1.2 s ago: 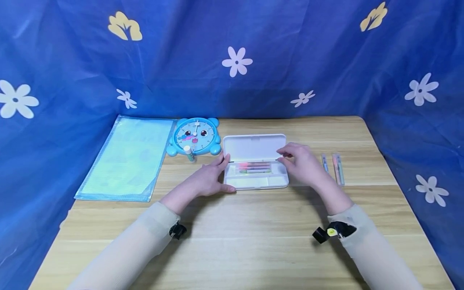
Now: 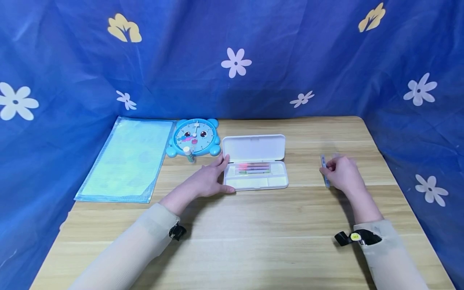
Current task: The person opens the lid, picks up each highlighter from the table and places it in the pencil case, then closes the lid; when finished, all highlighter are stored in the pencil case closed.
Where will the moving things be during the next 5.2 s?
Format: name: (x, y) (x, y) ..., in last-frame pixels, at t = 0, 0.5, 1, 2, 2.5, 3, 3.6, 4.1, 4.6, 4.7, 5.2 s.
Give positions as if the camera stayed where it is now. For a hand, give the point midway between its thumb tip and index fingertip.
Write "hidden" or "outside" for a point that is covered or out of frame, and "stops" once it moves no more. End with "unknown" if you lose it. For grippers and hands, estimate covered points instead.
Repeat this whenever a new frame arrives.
blue highlighter: (325, 171) (323, 166) (315, 156) (256, 169) (243, 180) (242, 181) (245, 180) stops
right hand: (313, 168) (312, 167) (303, 156) (242, 170) (230, 183) (231, 184) (247, 173) (280, 162) (308, 161) (312, 161) (324, 169)

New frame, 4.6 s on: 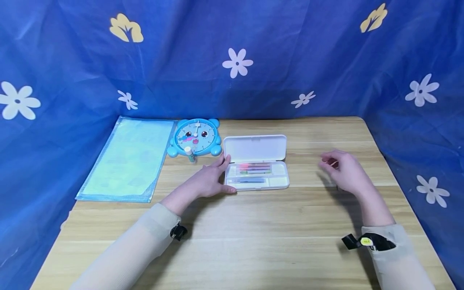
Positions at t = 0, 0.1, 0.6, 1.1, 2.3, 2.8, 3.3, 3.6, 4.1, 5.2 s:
pink highlighter: hidden hidden (336, 172) (334, 170) (291, 162) (259, 169) (250, 179) (244, 184) stops
right hand: (309, 161) (314, 162) (325, 169) (323, 172) (276, 161) (248, 171) (235, 181) (233, 186) (236, 182) (306, 159)

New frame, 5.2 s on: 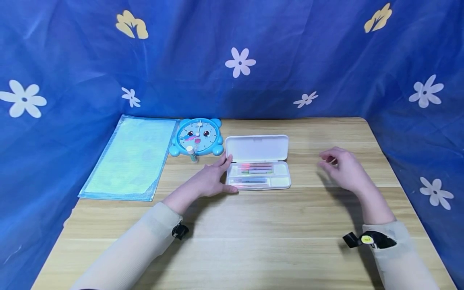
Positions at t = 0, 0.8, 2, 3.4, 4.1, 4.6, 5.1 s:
pale green highlighter: hidden (346, 174) (326, 152) (244, 181) (245, 181) (249, 182) (249, 182)
right hand: (308, 159) (332, 168) (312, 150) (228, 183) (230, 183) (241, 173) (264, 159)

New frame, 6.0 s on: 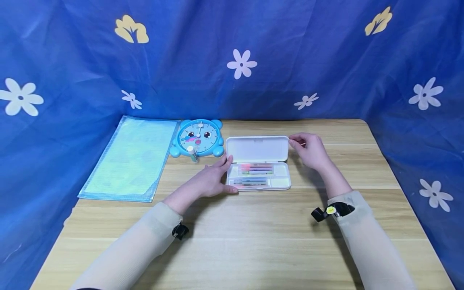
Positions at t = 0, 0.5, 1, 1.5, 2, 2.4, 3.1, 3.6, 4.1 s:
white pencil case: (258, 164) (258, 164) (258, 165) (259, 165) (259, 168) (259, 170) (259, 174) stops
right hand: (278, 139) (276, 138) (277, 139) (277, 140) (278, 145) (277, 153) (275, 161) (273, 168) (272, 172)

